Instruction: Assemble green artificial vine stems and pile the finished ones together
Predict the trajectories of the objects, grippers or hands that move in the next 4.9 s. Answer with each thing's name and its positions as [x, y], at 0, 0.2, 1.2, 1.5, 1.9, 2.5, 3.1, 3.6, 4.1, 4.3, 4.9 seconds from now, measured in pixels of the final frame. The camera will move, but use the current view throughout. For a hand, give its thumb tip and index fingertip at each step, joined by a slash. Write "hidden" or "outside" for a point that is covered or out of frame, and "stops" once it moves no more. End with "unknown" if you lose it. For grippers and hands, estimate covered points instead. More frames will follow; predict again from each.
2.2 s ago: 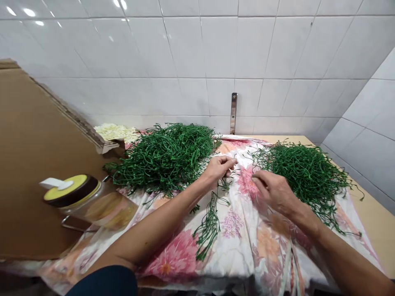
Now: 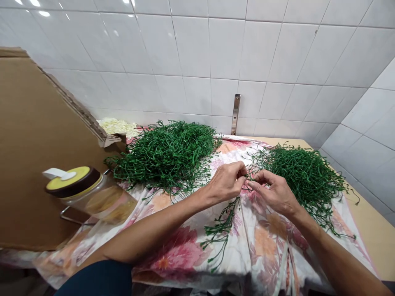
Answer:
left hand: [243, 179]/[247, 178] [245, 180]/[249, 180] [249, 180]/[244, 187] [249, 181]/[244, 187] [251, 179]/[243, 187] [248, 180]/[245, 186] [249, 180]/[248, 181] [247, 177]/[245, 179] [254, 182]/[247, 184] [254, 182]/[245, 184] [250, 175]/[244, 177]
right hand: [250, 183]/[252, 184] [252, 181]/[253, 184] [252, 182]/[256, 192] [252, 183]/[259, 194] [254, 179]/[256, 187] [255, 177]/[258, 184] [254, 178]/[255, 185] [252, 180]/[250, 184] [255, 174]/[260, 186] [256, 175]/[257, 181] [258, 176]/[254, 177]

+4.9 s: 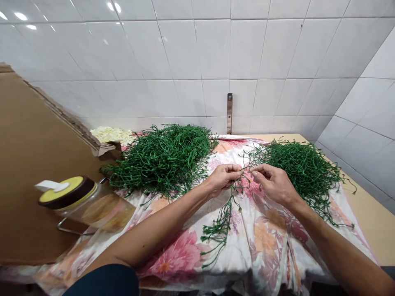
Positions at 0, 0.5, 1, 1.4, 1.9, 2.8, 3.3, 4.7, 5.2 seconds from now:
left hand: [246, 173]/[240, 175] [248, 176]/[242, 177] [245, 169]/[239, 171] [245, 164]/[237, 168] [245, 165]/[237, 171] [244, 167]/[237, 170] [242, 166]/[237, 169] [244, 172]/[242, 172] [248, 171]/[243, 172]
right hand: [253, 173]/[250, 174] [253, 172]/[251, 177] [256, 167]/[257, 157] [246, 178]/[248, 177] [249, 181]/[243, 174] [249, 179]/[246, 182] [247, 174]/[246, 178] [241, 183]/[245, 192] [242, 184]/[246, 193]

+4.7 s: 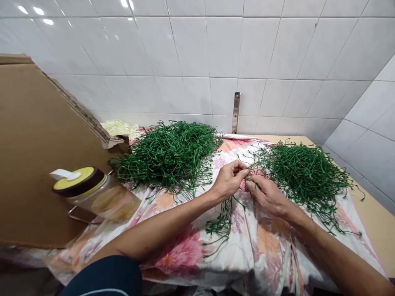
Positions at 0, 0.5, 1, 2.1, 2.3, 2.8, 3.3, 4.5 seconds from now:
left hand: [250, 172]/[248, 172] [254, 171]/[249, 171] [250, 170]/[245, 172] [254, 175]/[249, 173] [254, 174]/[247, 173] [254, 173]/[245, 184] [251, 169]/[243, 174] [255, 174]/[248, 176]
right hand: [246, 183]/[250, 192] [247, 184]/[251, 193] [251, 176]/[250, 188] [250, 182]/[244, 184] [251, 180]/[246, 181] [252, 180]/[249, 181] [251, 183]/[249, 184] [246, 184]/[251, 190]

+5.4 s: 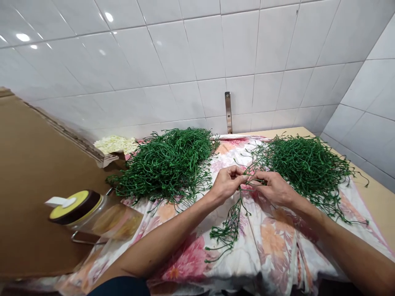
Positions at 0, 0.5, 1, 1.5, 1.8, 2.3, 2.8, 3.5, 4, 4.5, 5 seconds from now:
bunch of green artificial vine stems: [233, 215] [233, 216] [232, 216] [231, 214] [231, 213] [231, 207] [233, 212] [233, 210] [233, 211] [228, 202] [235, 212]
left hand: [253, 177]/[245, 179] [251, 178]/[246, 179] [250, 177]/[247, 178] [249, 177]/[246, 178] [248, 176]/[245, 178] [242, 170]/[238, 172] [249, 175]/[246, 176] [247, 172]/[243, 175] [248, 171]/[243, 174] [239, 166]/[232, 169] [248, 172]/[244, 176]
right hand: [249, 183]/[249, 189] [253, 187]/[250, 192] [247, 183]/[255, 193] [248, 182]/[245, 184] [250, 184]/[247, 186] [252, 176]/[254, 181] [246, 180]/[246, 185] [249, 180]/[245, 179] [243, 176]/[243, 184] [242, 194]/[245, 200] [286, 152]/[286, 140]

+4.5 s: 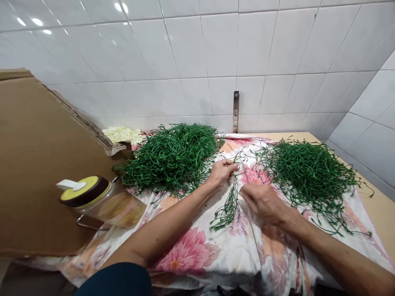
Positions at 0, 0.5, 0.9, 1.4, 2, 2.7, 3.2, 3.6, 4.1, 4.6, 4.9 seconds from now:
bunch of green artificial vine stems: [230, 200] [238, 210] [238, 210] [238, 212] [235, 213] [230, 216] [229, 216] [229, 217] [225, 219] [224, 218] [229, 212]
left hand: [244, 165]/[237, 168] [253, 171]/[248, 175] [255, 173]/[252, 176] [256, 174]/[249, 178] [258, 175]/[251, 183] [260, 178]/[252, 186] [258, 178]/[252, 185] [259, 179]/[253, 188] [257, 190]/[249, 192] [255, 183]/[247, 186] [251, 173]/[245, 178]
right hand: [245, 192]/[248, 199] [293, 155]/[294, 143] [260, 175]/[255, 173] [258, 179]/[255, 177] [258, 181]/[251, 179] [257, 184]/[258, 187] [258, 182]/[262, 189] [256, 183]/[258, 190] [255, 187]/[252, 188] [254, 180]/[254, 183] [260, 175]/[258, 174]

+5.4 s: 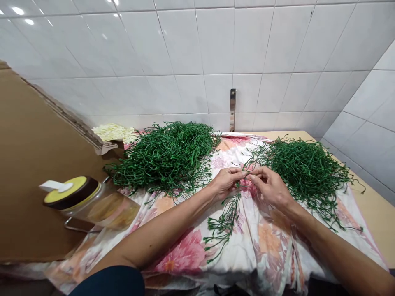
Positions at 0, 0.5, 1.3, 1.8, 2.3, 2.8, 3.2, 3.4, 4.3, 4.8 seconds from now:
left hand: [251, 173]/[247, 176] [252, 176]/[251, 176] [249, 172]/[246, 177] [250, 171]/[247, 176] [249, 170]/[246, 177] [251, 172]/[245, 180] [250, 171]/[246, 176] [251, 171]/[248, 176] [246, 167]/[239, 174] [247, 171]/[244, 173]
right hand: [250, 176]/[250, 177] [244, 181]/[246, 186] [245, 180]/[247, 188] [244, 180]/[250, 189] [245, 178]/[246, 186] [244, 186]/[244, 190] [245, 176]/[249, 187] [244, 177]/[248, 187] [242, 196]/[243, 201] [252, 177]/[250, 177]

